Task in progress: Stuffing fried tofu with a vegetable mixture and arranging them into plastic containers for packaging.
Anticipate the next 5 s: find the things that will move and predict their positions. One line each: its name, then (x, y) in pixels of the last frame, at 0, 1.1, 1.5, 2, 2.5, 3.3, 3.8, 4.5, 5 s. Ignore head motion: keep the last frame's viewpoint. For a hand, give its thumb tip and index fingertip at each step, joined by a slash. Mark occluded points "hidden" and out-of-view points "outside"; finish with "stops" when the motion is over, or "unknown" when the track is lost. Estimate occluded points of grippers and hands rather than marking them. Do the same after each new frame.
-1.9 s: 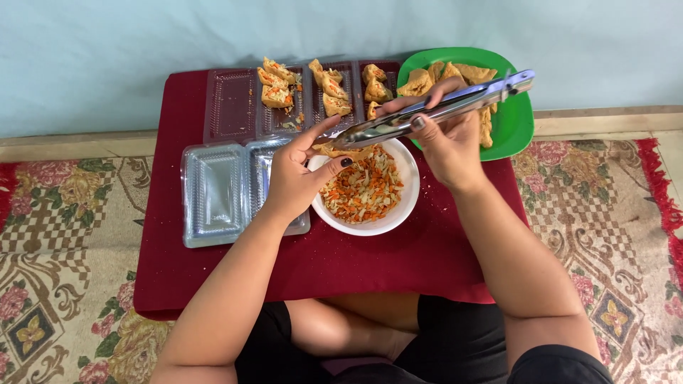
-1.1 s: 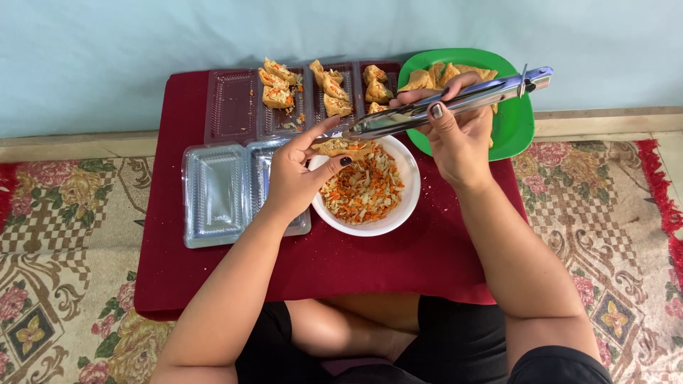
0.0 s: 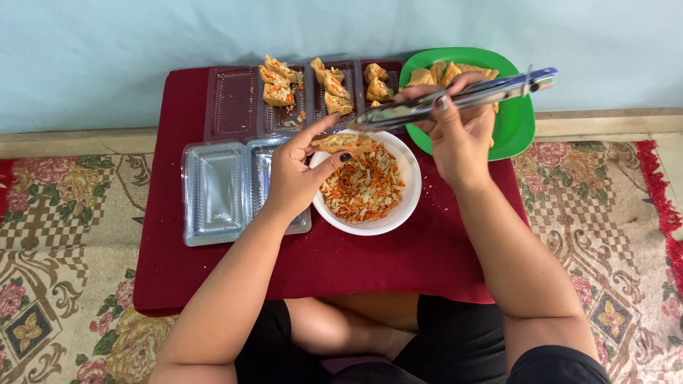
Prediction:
metal tongs: (452, 100) (416, 128) (407, 137) (384, 160) (390, 150) (387, 153) (464, 98) (444, 112) (435, 114)
fried tofu piece: (343, 144) (328, 132) (330, 131) (330, 133) (331, 133) (331, 132) (332, 136) (347, 150) (348, 153)
left hand: (347, 159)/(335, 115) (334, 140)/(315, 96) (336, 140)/(317, 96) (336, 141)/(317, 96) (337, 141)/(316, 96) (337, 141)/(316, 96) (338, 151)/(318, 104) (350, 166)/(337, 113) (355, 166)/(338, 114)
right hand: (443, 100)/(457, 91) (381, 148)/(396, 134) (376, 159)/(390, 144) (358, 178)/(370, 162) (361, 166)/(374, 155) (358, 171)/(370, 160) (448, 107)/(470, 94) (428, 123)/(448, 103) (422, 118)/(440, 102)

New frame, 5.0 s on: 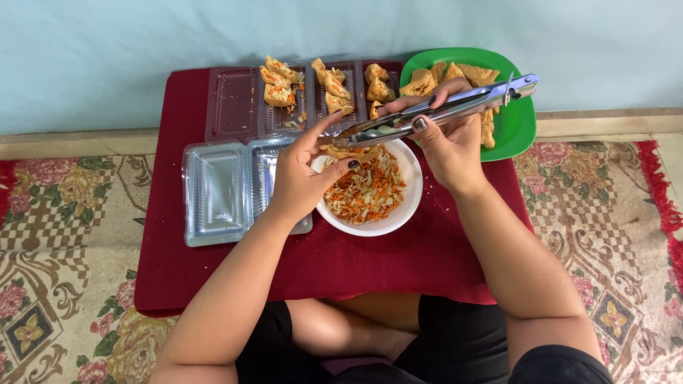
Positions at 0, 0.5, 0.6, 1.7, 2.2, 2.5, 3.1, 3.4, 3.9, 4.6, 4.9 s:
metal tongs: (435, 113) (436, 111) (438, 111) (445, 112) (429, 115) (441, 110) (439, 113) (441, 113) (461, 101) (422, 122) (408, 137)
fried tofu piece: (348, 153) (348, 151) (348, 152) (348, 150) (350, 154) (349, 152) (350, 153) (350, 153) (341, 142) (328, 123) (330, 117)
left hand: (355, 165)/(338, 114) (356, 163)/(337, 115) (356, 163)/(337, 116) (355, 164)/(338, 117) (356, 167)/(340, 119) (357, 167)/(340, 118) (357, 167)/(341, 119) (357, 166)/(341, 118) (349, 157)/(331, 112) (332, 143)/(306, 87) (339, 130)/(327, 107)
right hand: (422, 117)/(440, 101) (430, 107)/(445, 100) (431, 107)/(447, 100) (430, 107)/(448, 102) (424, 109)/(438, 102) (437, 104)/(450, 99) (426, 110)/(442, 104) (429, 110)/(445, 104) (452, 102)/(467, 92) (402, 158)/(404, 135) (385, 167)/(388, 145)

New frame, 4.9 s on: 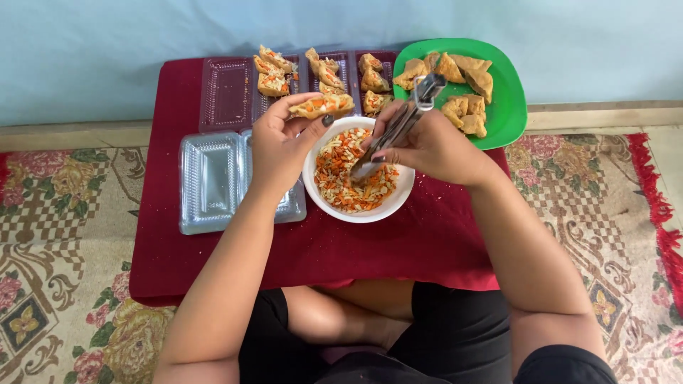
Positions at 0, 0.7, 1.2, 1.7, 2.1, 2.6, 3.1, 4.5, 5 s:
metal tongs: (399, 126) (409, 113) (386, 129) (395, 123) (422, 102) (435, 92) (442, 91) (459, 79) (397, 120)
fried tofu piece: (321, 107) (326, 118) (329, 120) (325, 119) (325, 119) (342, 136) (343, 135) (330, 123) (321, 118)
left hand: (330, 119)/(318, 97) (335, 129)/(324, 109) (337, 133)/(326, 110) (333, 132)/(323, 109) (333, 134)/(322, 110) (343, 152)/(337, 126) (345, 153)/(338, 125) (335, 143)/(326, 112) (325, 131)/(316, 107)
right hand: (377, 157)/(379, 134) (376, 142)/(385, 122) (361, 153)/(369, 138) (364, 149)/(371, 134) (389, 121)/(401, 107) (416, 105)/(433, 84) (424, 100)/(442, 81) (445, 84)/(460, 72) (368, 139)/(380, 125)

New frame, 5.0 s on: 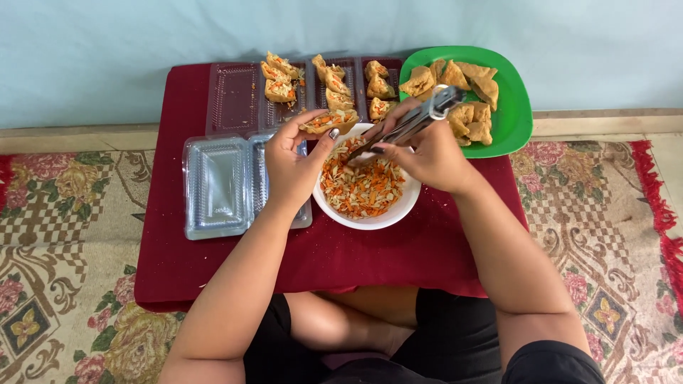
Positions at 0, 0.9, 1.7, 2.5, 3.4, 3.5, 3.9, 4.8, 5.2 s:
metal tongs: (406, 127) (405, 126) (456, 101) (446, 104) (473, 86) (446, 104) (429, 116) (466, 97) (444, 103)
fried tofu piece: (329, 123) (334, 125) (349, 143) (352, 144) (333, 125) (329, 123) (334, 126) (340, 132) (353, 144)
left hand: (333, 136)/(324, 112) (338, 140)/(330, 115) (351, 157)/(346, 134) (352, 160)/(348, 132) (336, 146)/(329, 114) (335, 144)/(325, 112) (337, 141)/(330, 116) (339, 149)/(336, 123) (352, 160)/(347, 133)
right hand: (376, 145)/(388, 131) (381, 143)/(390, 131) (434, 116)/(452, 92) (423, 119)/(440, 98) (441, 96)/(464, 84) (413, 125)/(428, 105) (391, 139)/(402, 125) (447, 106)/(464, 92) (431, 114)/(446, 96)

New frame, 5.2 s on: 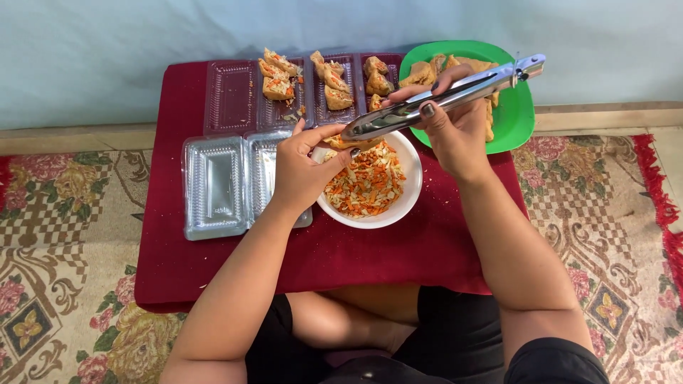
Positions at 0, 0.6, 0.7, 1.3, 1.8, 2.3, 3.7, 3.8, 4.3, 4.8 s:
metal tongs: (442, 99) (454, 89) (453, 89) (438, 95) (475, 79) (425, 111) (446, 99) (465, 86) (462, 90) (458, 91)
fried tofu piece: (351, 142) (350, 138) (349, 139) (349, 140) (340, 127) (340, 126) (329, 123) (328, 121) (347, 139) (347, 140)
left hand: (350, 157)/(345, 130) (351, 156)/(346, 128) (351, 156)/(347, 129) (349, 155)/(345, 123) (339, 146)/(330, 114) (343, 139)/(329, 108) (336, 139)/(314, 102) (334, 140)/(312, 98) (346, 157)/(343, 125) (347, 158)/(345, 128)
right hand: (428, 110)/(444, 92) (446, 95)/(460, 83) (444, 95)/(459, 82) (432, 96)/(445, 86) (468, 77)/(481, 70) (388, 128)/(404, 113) (417, 108)/(434, 95) (445, 92)/(463, 80) (442, 101)/(462, 83) (439, 100)/(459, 85)

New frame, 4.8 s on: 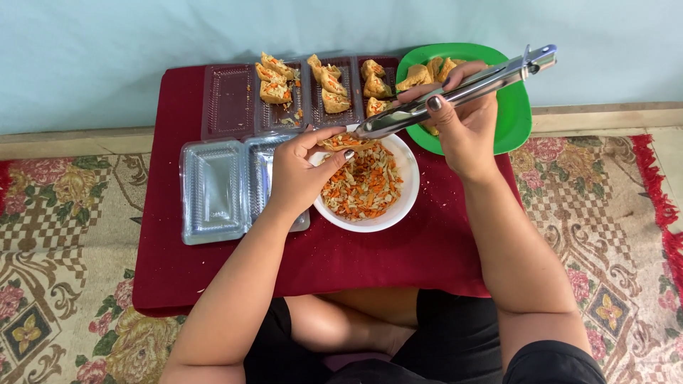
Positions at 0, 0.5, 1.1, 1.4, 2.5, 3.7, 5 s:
metal tongs: (455, 94) (428, 102) (422, 104) (418, 107) (427, 103) (406, 126) (457, 99)
fried tofu piece: (345, 143) (347, 146) (347, 148) (349, 151) (351, 150) (333, 132) (344, 144)
left hand: (345, 160)/(343, 131) (344, 162)/(341, 133) (350, 160)/(340, 137) (350, 162)/(341, 140) (349, 163)/(341, 140) (333, 148)/(330, 121) (343, 161)/(343, 130)
right hand: (436, 103)/(455, 88) (430, 92)/(437, 86) (424, 93)/(432, 91) (418, 97)/(428, 95) (433, 89)/(439, 89) (379, 146)/(391, 132) (441, 106)/(460, 90)

